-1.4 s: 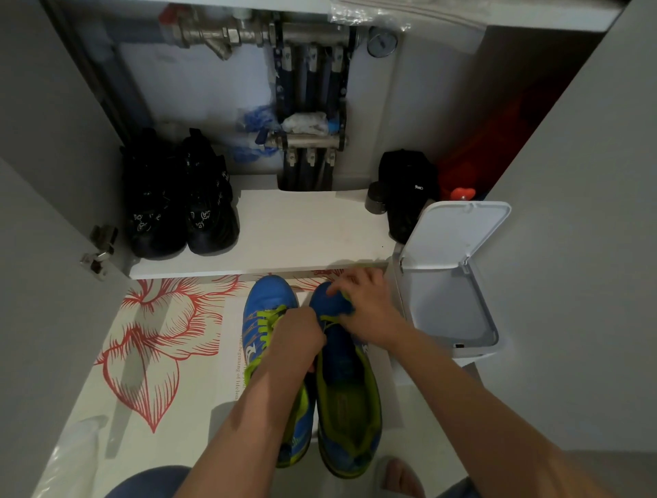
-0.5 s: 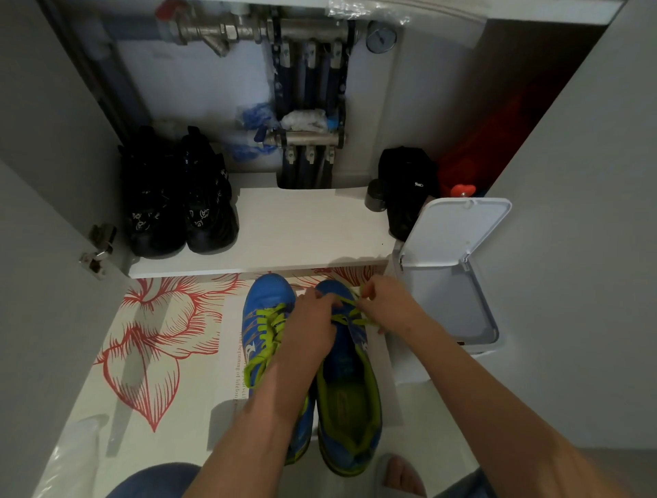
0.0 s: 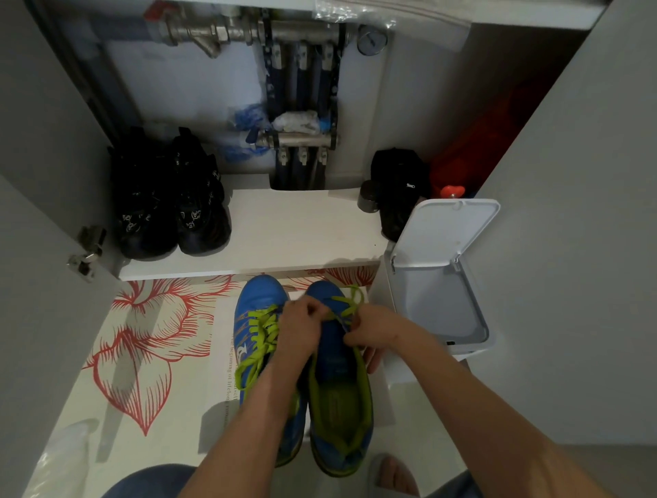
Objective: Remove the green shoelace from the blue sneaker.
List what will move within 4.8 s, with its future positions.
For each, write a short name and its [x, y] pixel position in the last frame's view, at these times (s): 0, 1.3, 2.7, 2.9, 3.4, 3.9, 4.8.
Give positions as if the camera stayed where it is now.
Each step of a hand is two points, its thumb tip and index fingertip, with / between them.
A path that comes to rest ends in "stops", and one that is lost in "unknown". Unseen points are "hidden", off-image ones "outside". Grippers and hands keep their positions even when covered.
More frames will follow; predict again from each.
green shoelace: [348, 306] [345, 308] [344, 309] [346, 304] [325, 318] [332, 303] [327, 310]
left hand: [317, 305]/[321, 308] [326, 320]/[321, 315] [323, 324]/[318, 314] [327, 302]/[329, 302] [309, 309]/[297, 309] [304, 334]/[299, 325] [315, 340]/[304, 346]
right hand: [347, 343]/[353, 345] [346, 342]/[352, 340] [346, 343]/[352, 341] [346, 343]/[351, 341] [325, 319]/[323, 306] [349, 285]/[344, 290] [331, 297]/[326, 282]

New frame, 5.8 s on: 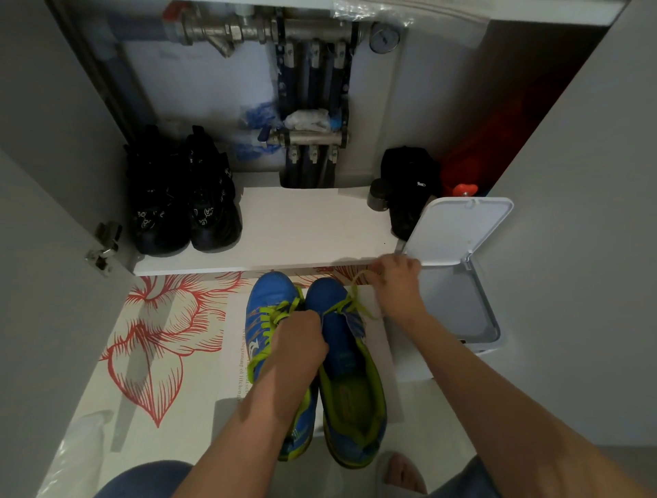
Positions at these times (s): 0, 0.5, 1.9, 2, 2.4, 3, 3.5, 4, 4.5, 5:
green shoelace: [351, 299] [339, 300] [337, 300] [348, 290] [354, 291] [349, 303] [363, 253] [365, 213] [353, 268] [341, 262]
left hand: [317, 333]/[311, 328] [321, 337]/[312, 336] [324, 338]/[317, 343] [322, 337]/[316, 339] [336, 322]/[323, 316] [333, 334]/[341, 303] [327, 341]/[342, 309] [354, 308]/[342, 282] [330, 249]/[350, 245] [325, 224]/[328, 208]
right hand: [379, 271]/[375, 263] [346, 286]/[345, 288] [346, 291]/[346, 292] [373, 259]/[369, 262] [358, 256]/[359, 261] [349, 308]/[357, 307] [389, 206]/[379, 212] [402, 159]/[395, 160] [359, 233]/[357, 240] [349, 270]/[354, 267]

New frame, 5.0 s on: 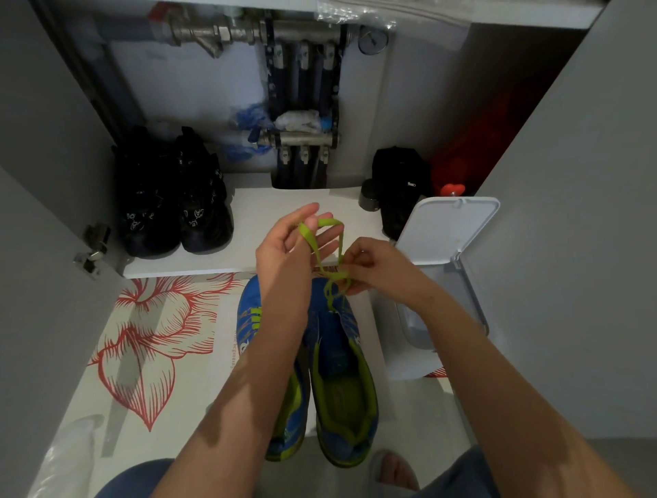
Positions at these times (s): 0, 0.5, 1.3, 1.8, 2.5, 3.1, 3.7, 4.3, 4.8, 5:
blue sneaker with green lining: [256, 334] [256, 334] [256, 334] [256, 334] [256, 334] [256, 334] [245, 388] [245, 374] [254, 365] [256, 366]
green shoelace: [330, 262] [348, 227] [331, 252] [329, 253] [322, 347] [343, 348] [336, 327] stops
green shoelace: [256, 320] [256, 320] [256, 320] [256, 320] [256, 320] [256, 320] [214, 369] [191, 357] [199, 336] [195, 333]
left hand: [314, 225]/[316, 208] [325, 339]/[314, 310] [317, 245]/[329, 250] [315, 245]/[328, 246] [303, 314]/[305, 323] [330, 338]/[340, 333] [251, 350]/[255, 337] [246, 354]/[250, 351] [259, 339]/[257, 338] [258, 339]/[257, 336]
right hand: [339, 270]/[343, 267] [371, 182]/[371, 180] [337, 243]/[338, 241] [338, 228]/[323, 225] [338, 336]/[342, 332] [362, 348]/[355, 330] [294, 345]/[281, 340] [278, 330]/[263, 331] [247, 331]/[263, 339] [263, 306]/[262, 313]

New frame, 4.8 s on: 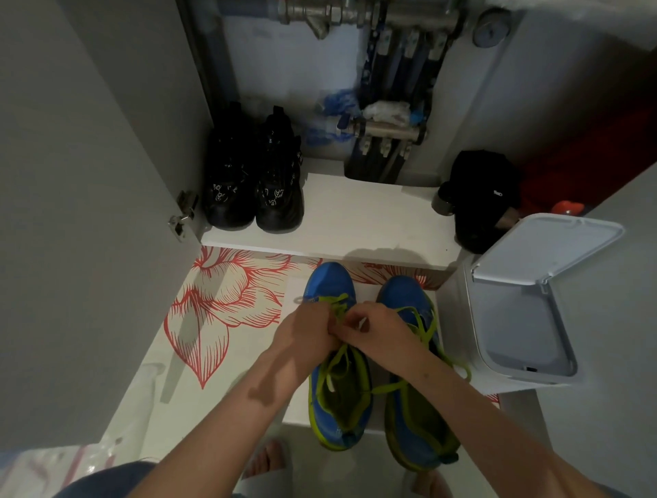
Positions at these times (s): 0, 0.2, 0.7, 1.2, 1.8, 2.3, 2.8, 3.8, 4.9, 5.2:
left hand: [332, 328]/[327, 327] [331, 328]/[327, 325] [329, 298]/[324, 308] [316, 344]/[320, 342] [301, 328]/[314, 332] [264, 330]/[261, 323] [326, 320]/[318, 321] [328, 349]/[316, 358] [309, 348]/[312, 353] [312, 345]/[313, 347]
right hand: [327, 320]/[337, 330] [345, 298]/[344, 304] [365, 318]/[350, 316] [338, 328]/[346, 335] [339, 344]/[340, 336] [377, 264]/[375, 282] [368, 294]/[362, 274] [334, 328]/[335, 322] [327, 335]/[327, 333] [382, 275]/[373, 271]

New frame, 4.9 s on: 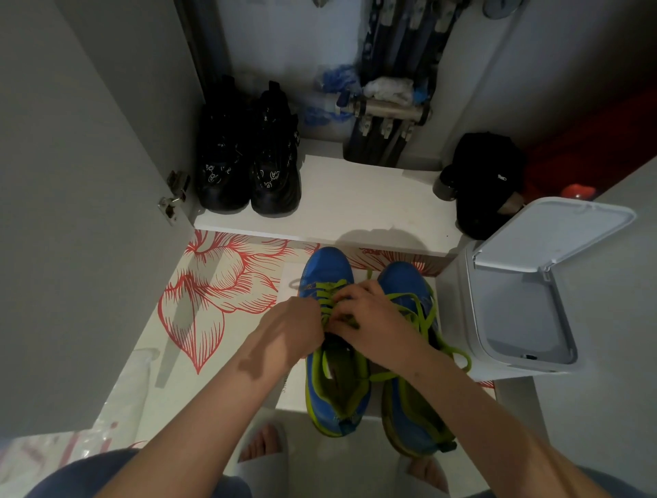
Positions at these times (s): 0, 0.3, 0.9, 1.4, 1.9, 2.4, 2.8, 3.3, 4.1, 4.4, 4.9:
green shoelace: [327, 303] [343, 308] [342, 306] [328, 306] [338, 305] [348, 303] [336, 302] [335, 299] [348, 302] [335, 301] [344, 300]
left hand: [305, 335]/[309, 340] [309, 332]/[309, 334] [312, 327]/[309, 324] [306, 331]/[307, 337] [313, 328]/[309, 326] [338, 311]/[337, 306] [306, 297]/[311, 287] [302, 266]/[309, 269] [345, 297]/[351, 291] [299, 279]/[294, 270] [357, 338]/[348, 311]
right hand: [324, 322]/[324, 319] [381, 261]/[372, 256] [375, 267]/[377, 265] [338, 353]/[325, 296] [352, 282]/[361, 286] [340, 333]/[366, 335] [357, 330]/[375, 336] [354, 328]/[367, 338] stops

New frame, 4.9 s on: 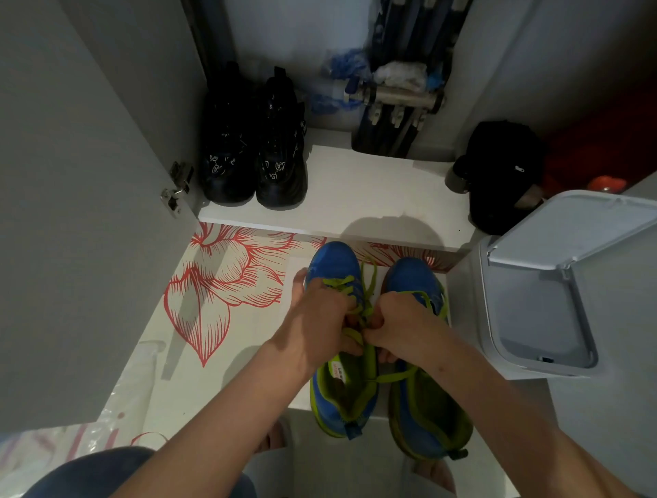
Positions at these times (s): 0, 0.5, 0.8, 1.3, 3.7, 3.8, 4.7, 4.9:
green shoelace: [351, 298] [350, 299] [342, 296] [332, 297] [332, 293] [347, 294] stops
left hand: [364, 337]/[355, 309] [360, 313]/[350, 311] [333, 280]/[323, 291] [306, 305]/[282, 297] unknown
right hand: [361, 328]/[371, 336] [365, 330]/[379, 333] [361, 332]/[374, 334] [346, 302]/[351, 299] [345, 310]/[349, 306] [372, 263]/[376, 266] [371, 270]/[376, 273] [377, 268]/[379, 270]

